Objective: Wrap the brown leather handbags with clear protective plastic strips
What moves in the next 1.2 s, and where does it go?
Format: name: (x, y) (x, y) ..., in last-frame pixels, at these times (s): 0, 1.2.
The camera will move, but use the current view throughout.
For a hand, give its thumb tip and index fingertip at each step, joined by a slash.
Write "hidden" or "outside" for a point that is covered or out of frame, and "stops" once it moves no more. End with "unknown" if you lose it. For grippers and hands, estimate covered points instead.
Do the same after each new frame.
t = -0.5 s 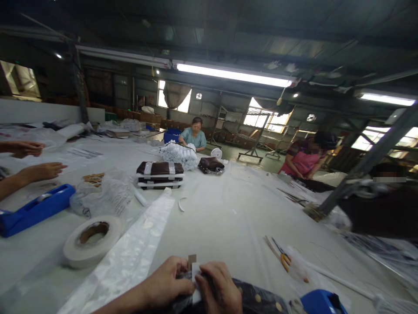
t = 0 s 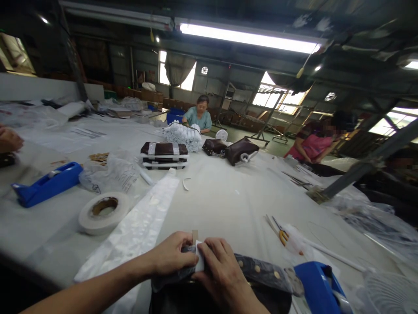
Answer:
brown leather handbag: (225, 295) (219, 304)
small white paper band: (199, 256) (197, 268)
left hand: (194, 259)/(198, 258) (196, 242)/(185, 251)
right hand: (194, 268)/(197, 244) (197, 276)/(195, 261)

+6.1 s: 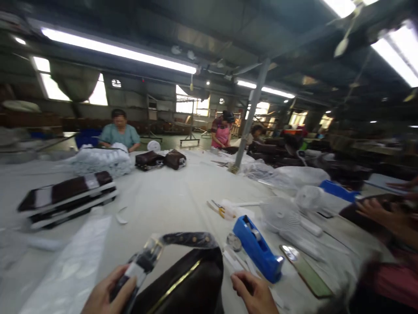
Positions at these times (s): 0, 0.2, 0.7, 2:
small white paper band: hidden (134, 275) (131, 283) (127, 279)
right hand: (232, 272)/(231, 283) (176, 285)/(175, 295) (133, 284)/(138, 299) (135, 278)/(152, 270)

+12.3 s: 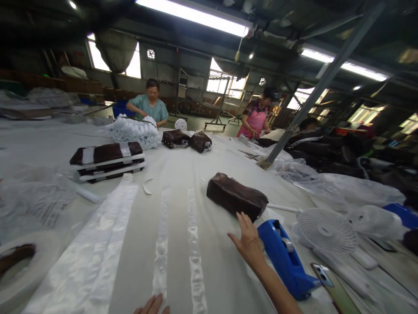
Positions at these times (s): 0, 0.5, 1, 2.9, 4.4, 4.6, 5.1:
brown leather handbag: (236, 196) (238, 195) (221, 204) (179, 254) (177, 247) stops
right hand: (232, 230)/(237, 213) (236, 204)/(236, 197) (242, 217)/(229, 205) (217, 234)/(218, 226) (220, 273)/(218, 272) (219, 271)/(214, 274) (219, 269)/(217, 277)

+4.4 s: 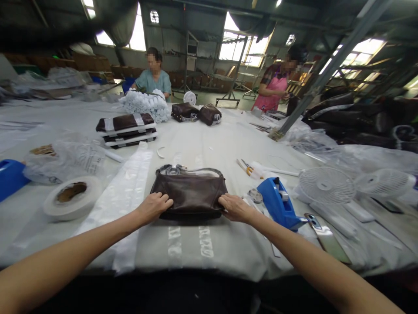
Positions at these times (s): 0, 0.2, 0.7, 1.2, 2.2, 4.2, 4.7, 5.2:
left hand: (162, 202)/(167, 205) (166, 207)/(168, 210) (162, 205)/(184, 203) (153, 209)/(177, 204) (180, 217)/(197, 203) unknown
right hand: (223, 208)/(222, 207) (223, 209)/(219, 210) (223, 206)/(221, 211) (225, 208)/(221, 213) (201, 212)/(196, 188) outside unknown

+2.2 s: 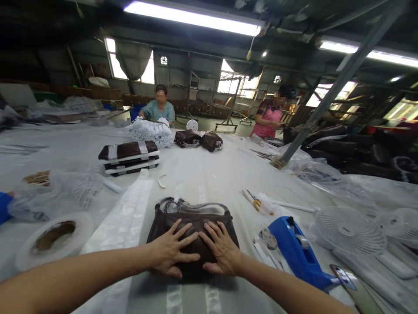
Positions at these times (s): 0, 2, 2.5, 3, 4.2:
white foam tube: hidden hidden hidden outside (188, 264)
right hand: (206, 269)/(200, 233) outside unknown

